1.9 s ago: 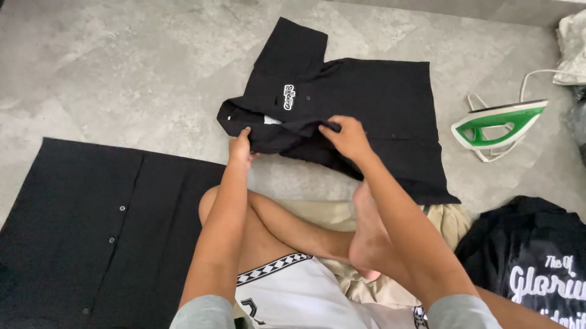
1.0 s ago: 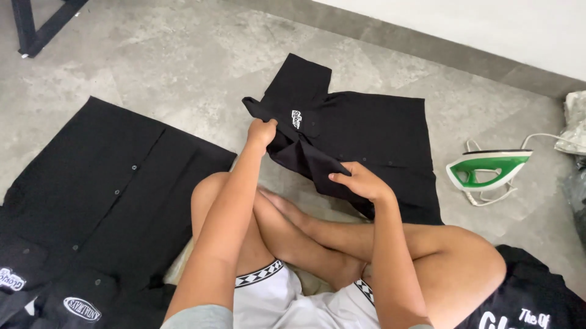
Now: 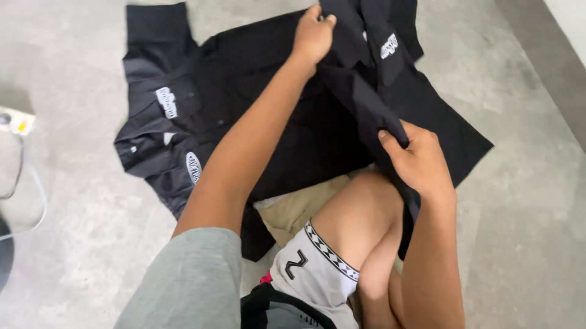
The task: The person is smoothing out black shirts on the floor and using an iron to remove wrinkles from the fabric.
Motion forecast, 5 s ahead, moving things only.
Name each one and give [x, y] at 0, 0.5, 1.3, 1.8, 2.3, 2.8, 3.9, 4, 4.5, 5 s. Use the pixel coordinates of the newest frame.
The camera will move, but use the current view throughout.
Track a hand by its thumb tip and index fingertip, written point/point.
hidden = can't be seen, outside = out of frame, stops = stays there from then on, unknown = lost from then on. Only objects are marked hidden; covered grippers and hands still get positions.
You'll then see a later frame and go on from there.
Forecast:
black short-sleeved shirt with white logos: [398, 96] [259, 107] [254, 112] [257, 113] [260, 113] [259, 113] [225, 75] [209, 81] [250, 113] [247, 121]
left hand: [332, 18]/[327, 23] [151, 140]/[150, 143] [204, 222]/[198, 214] [169, 148]/[150, 147] [157, 115]/[143, 129] [152, 102]/[144, 117] [84, 84]/[83, 67] [63, 107]/[65, 89] [218, 204]/[198, 203] [208, 207]/[184, 198]
right hand: [386, 134]/[404, 151] [214, 215]/[205, 214] [235, 222]/[243, 215] [273, 176]/[290, 180] [277, 169]/[283, 174] [275, 175]/[276, 182] [317, 56]/[309, 51] [312, 68]/[312, 59] [280, 149]/[294, 159] [255, 176]/[267, 176]

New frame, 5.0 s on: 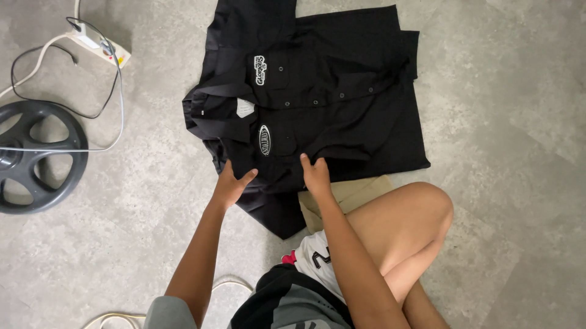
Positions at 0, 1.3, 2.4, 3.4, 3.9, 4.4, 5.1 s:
black short-sleeved shirt with white logos: [311, 102] [320, 86] [327, 70] [323, 62] [320, 75] [328, 63] [350, 83]
left hand: [258, 169]/[236, 157] [300, 176]/[299, 162] [301, 173]/[299, 160] [298, 174]/[296, 167] unknown
right hand: [303, 156]/[312, 160] [395, 132]/[392, 145] [408, 65]/[421, 69] [403, 35]/[421, 36] [410, 32]/[408, 37] [371, 75]/[382, 55] [439, 108]/[456, 107]

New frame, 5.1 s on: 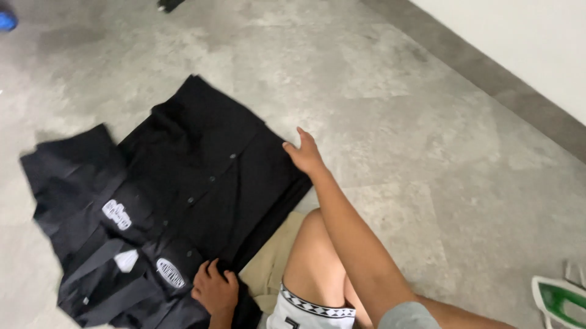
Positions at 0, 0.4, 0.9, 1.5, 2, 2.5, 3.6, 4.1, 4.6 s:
black short-sleeved shirt with white logos: [188, 196] [280, 178] stops
left hand: [227, 273]/[215, 262] [398, 182]/[402, 167] outside outside outside outside outside outside outside
right hand: [285, 143]/[299, 128] [483, 233]/[502, 216] outside outside outside outside outside outside outside

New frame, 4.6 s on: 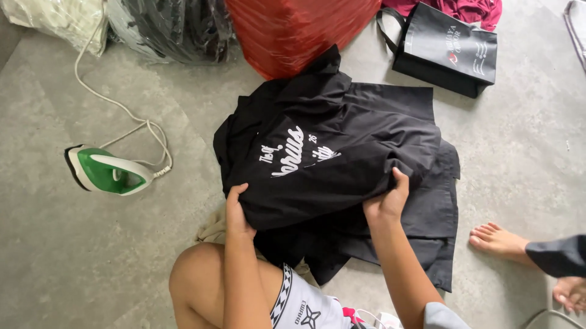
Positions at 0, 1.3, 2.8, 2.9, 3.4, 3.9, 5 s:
black shirt with white script lettering: [325, 155] [228, 218] outside outside outside outside outside
left hand: [248, 177]/[251, 177] [137, 247]/[156, 232] outside outside outside outside outside
right hand: [394, 165]/[381, 156] [301, 148]/[299, 139] outside/[53, 323] [99, 322]/[76, 303] [121, 276]/[121, 257] [119, 221]/[125, 219] [80, 321]/[70, 319]

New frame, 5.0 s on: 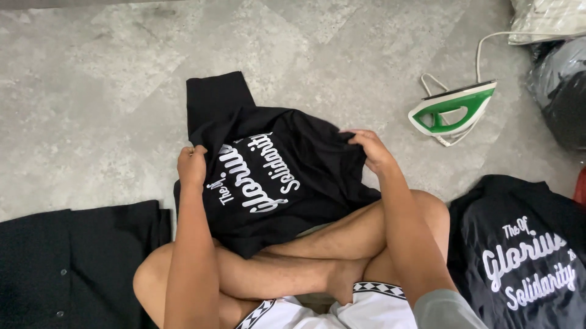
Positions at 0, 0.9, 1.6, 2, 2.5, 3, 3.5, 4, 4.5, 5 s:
black shirt with white script lettering: [284, 169] [286, 182] [295, 171] [291, 172] [287, 85] [284, 67] [285, 70] [286, 75] [290, 93] [285, 97]
left hand: [202, 151]/[201, 153] [223, 173]/[208, 165] [180, 152]/[189, 145] [203, 151]/[209, 152] [194, 30]/[164, 5] [229, 145]/[209, 128] [206, 148]/[193, 149] [198, 150]/[194, 151] [226, 160]/[216, 150] [221, 172]/[209, 182]
right hand: [347, 139]/[340, 130] [341, 172]/[347, 166] [406, 123]/[404, 124] [400, 158]/[405, 163] [365, 19]/[368, 19] [322, 139]/[323, 119] [386, 130]/[394, 132] [402, 131]/[401, 136] [331, 164]/[330, 144] [257, 196]/[265, 193]

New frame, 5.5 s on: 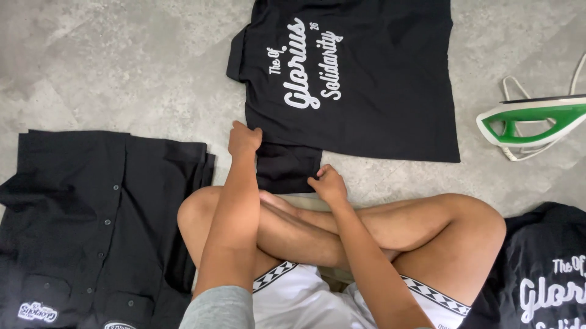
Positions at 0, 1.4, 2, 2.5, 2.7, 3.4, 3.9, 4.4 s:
black shirt with white script lettering: [348, 73] [336, 63] [344, 66] [347, 70] stops
green and white iron: [531, 123] [531, 123] [531, 123] [531, 123] [531, 123] [520, 118] [517, 107] [445, 79]
left hand: [257, 128]/[236, 125] [236, 110]/[233, 111] [323, 151]/[319, 140] [360, 152]/[352, 145] [357, 151]/[354, 144] [444, 175]/[441, 161] [457, 175]/[449, 160] [305, 161]/[298, 150]
right hand: [310, 182]/[318, 178] [256, 94]/[253, 74] [403, 159]/[416, 131] [447, 152]/[452, 153] [455, 155]/[457, 156] [502, 135]/[529, 147] [499, 116]/[500, 120] [443, 101]/[449, 94]

